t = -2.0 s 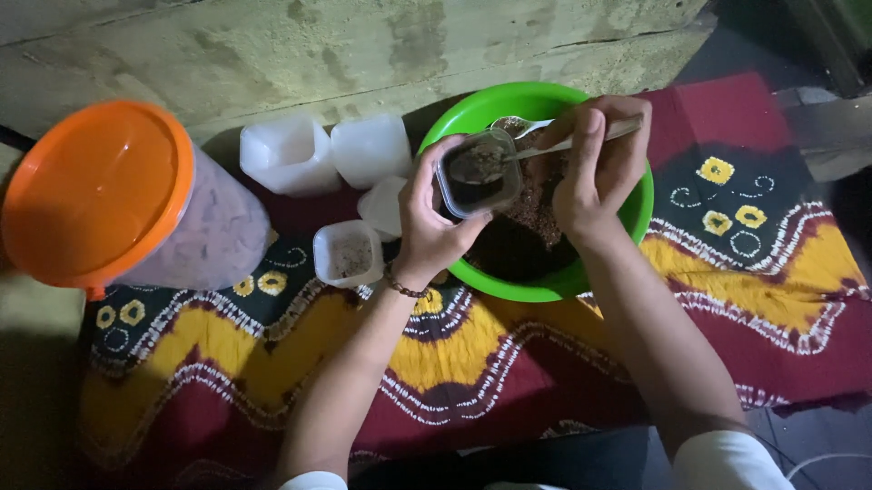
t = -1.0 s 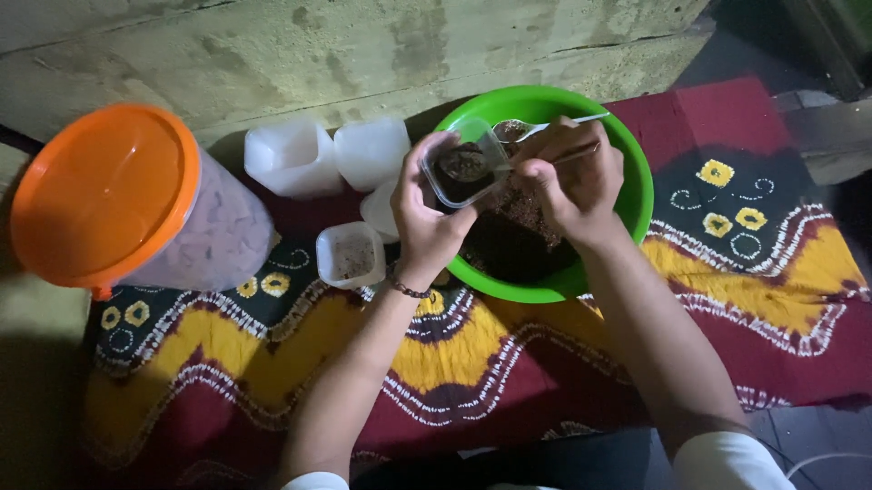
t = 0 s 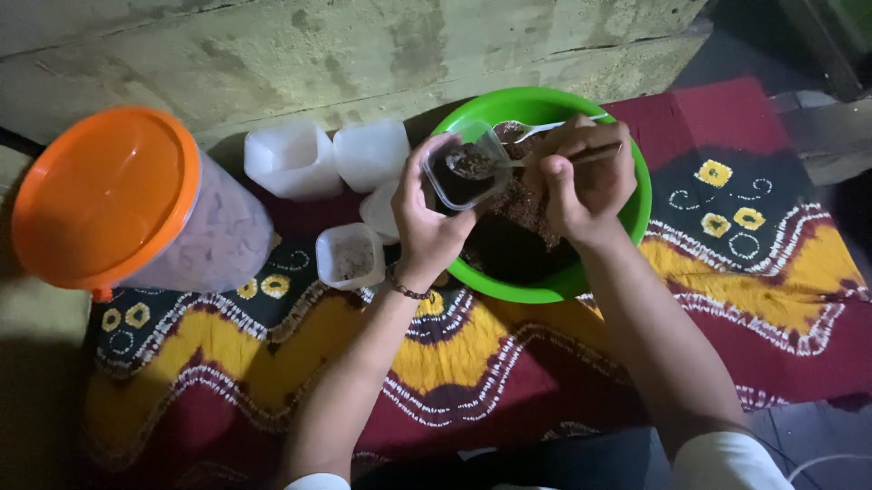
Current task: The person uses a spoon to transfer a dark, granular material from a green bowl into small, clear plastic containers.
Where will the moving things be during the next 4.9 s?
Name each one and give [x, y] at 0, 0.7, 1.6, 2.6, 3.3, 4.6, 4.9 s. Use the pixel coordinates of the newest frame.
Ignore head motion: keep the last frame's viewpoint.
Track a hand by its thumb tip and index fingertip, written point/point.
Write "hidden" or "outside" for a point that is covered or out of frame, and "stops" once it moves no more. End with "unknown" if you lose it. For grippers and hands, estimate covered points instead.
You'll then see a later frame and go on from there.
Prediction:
small clear square plastic container with dark granules: [467, 169] [477, 176] [478, 179] [476, 181] [476, 186] [472, 181] [478, 186]
metal spoon: [531, 161] [543, 149] [535, 152] [536, 153] [549, 151] stops
left hand: [485, 190]/[451, 135] [498, 209]/[461, 138] [505, 207]/[461, 142] [511, 207]/[464, 143] [503, 216]/[461, 146] [509, 207]/[459, 141] [515, 217]/[466, 148]
right hand: [550, 154]/[561, 155] [589, 118]/[595, 111] [560, 128]/[561, 131] [567, 118]/[569, 109] [594, 108]/[597, 105] [570, 131]/[574, 131] [589, 125]/[569, 126]

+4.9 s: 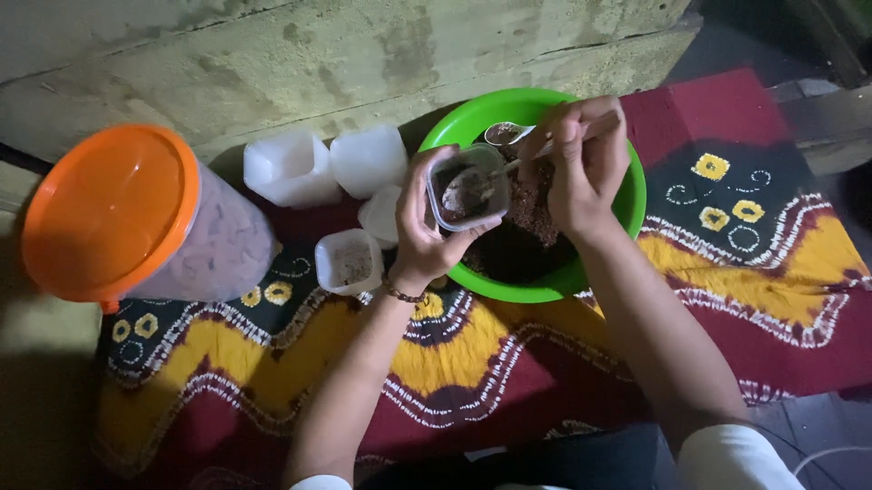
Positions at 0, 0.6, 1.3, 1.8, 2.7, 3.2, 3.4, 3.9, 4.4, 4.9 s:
small clear square plastic container with dark granules: [469, 188] [459, 184] [451, 191] [445, 199] [446, 198] [452, 198] [451, 197] [444, 193] stops
metal spoon: [531, 157] [540, 145] [514, 161] [490, 183] [491, 189] [489, 187] [488, 183] stops
left hand: [507, 218]/[456, 151] [465, 226]/[439, 150] [397, 178]/[444, 154] [401, 174]/[439, 157] [404, 166]/[454, 158] [411, 172]/[443, 159] [402, 176]/[434, 165] [401, 168]/[437, 158] stops
right hand: [574, 126]/[555, 127] [588, 108]/[590, 103] [553, 135]/[555, 127] [501, 176]/[519, 167] [499, 179]/[519, 178] [495, 179]/[515, 180] [495, 169]/[516, 174] [497, 173]/[516, 173] [498, 173]/[517, 170] [488, 179]/[511, 180]

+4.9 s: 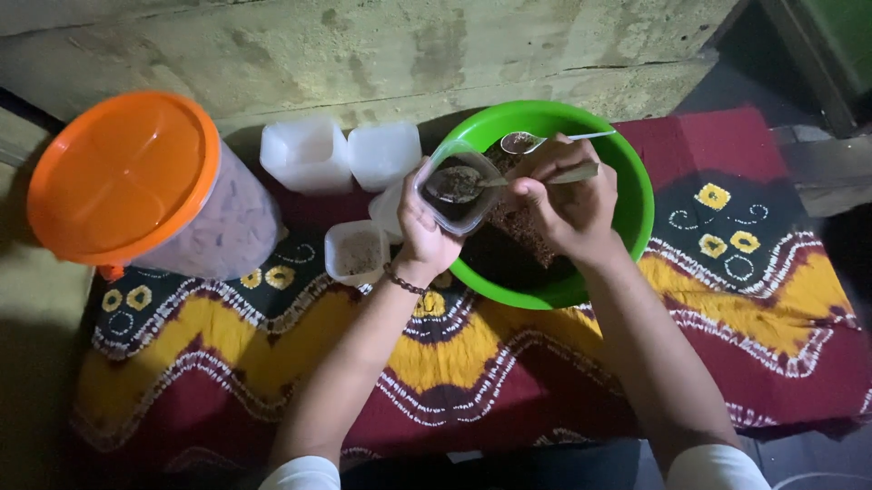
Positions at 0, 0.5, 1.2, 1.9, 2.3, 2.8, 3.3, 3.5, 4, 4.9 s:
left hand: [416, 162]/[454, 157] [411, 161]/[448, 151] [407, 166]/[442, 156] [407, 156]/[441, 152] [413, 155]/[454, 148] [405, 146]/[449, 147] [412, 165]/[448, 155] stops
right hand: [515, 180]/[537, 183] [539, 195]/[530, 184] [546, 183]/[534, 182] [525, 209]/[523, 199] [512, 207]/[511, 198] [532, 202]/[521, 197] [550, 184]/[534, 189] [543, 183]/[531, 189] [565, 180]/[547, 182] [556, 175]/[538, 182]

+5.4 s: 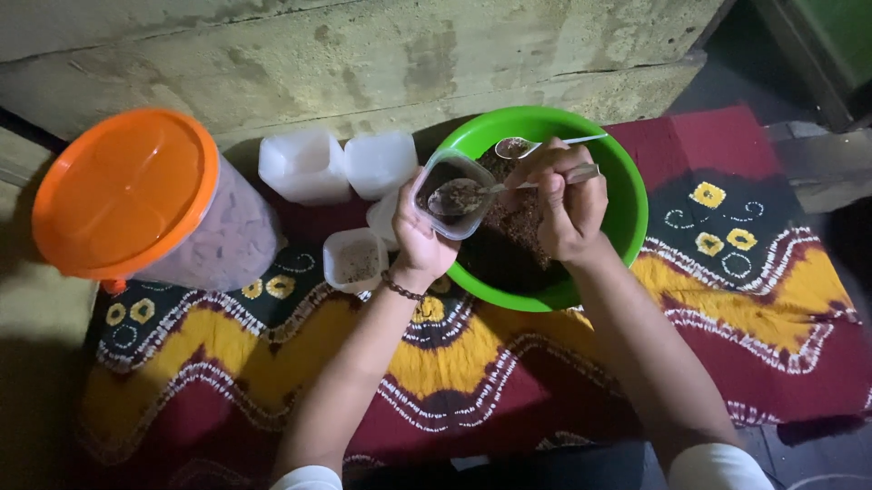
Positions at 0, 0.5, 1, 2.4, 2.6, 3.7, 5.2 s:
small clear square plastic container with dark granules: [452, 195] [454, 185] [465, 178] [428, 303] [435, 300] stops
metal spoon: [514, 186] [560, 153] [605, 116] [553, 139] [530, 149] [494, 191] hidden
left hand: [414, 175]/[442, 168] [412, 179]/[451, 162] [454, 216]/[444, 127] [434, 347]/[405, 268] [422, 313]/[404, 256] [424, 196]/[430, 181] [430, 199]/[431, 185]
right hand: [555, 175]/[534, 184] [641, 127]/[610, 130] [676, 99]/[650, 99] [557, 118]/[551, 115] [544, 148]/[528, 141] [512, 198]/[492, 200] [603, 121]/[602, 135]

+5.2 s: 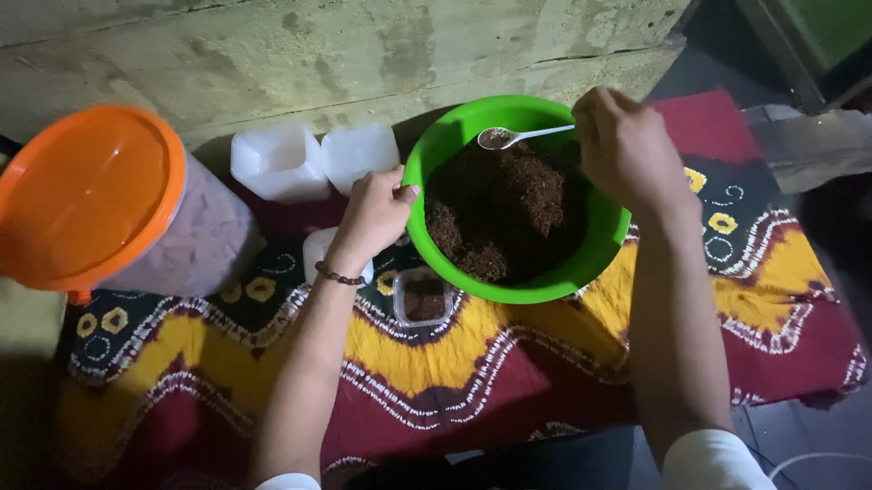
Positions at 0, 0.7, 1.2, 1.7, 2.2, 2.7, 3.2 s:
metal spoon: hidden hidden hidden hidden [538, 197] [542, 143] hidden
left hand: [411, 193]/[412, 179] [407, 197]/[404, 191] [418, 193]/[417, 187] [414, 188]/[406, 172] [414, 188]/[402, 172] [416, 190]/[408, 176] [402, 200]/[407, 201]
right hand: [584, 107]/[584, 121] [507, 159]/[507, 157] [529, 176]/[522, 166] [561, 142]/[559, 144] [531, 158]/[535, 163] [532, 128]/[530, 128] [490, 197]/[474, 183]

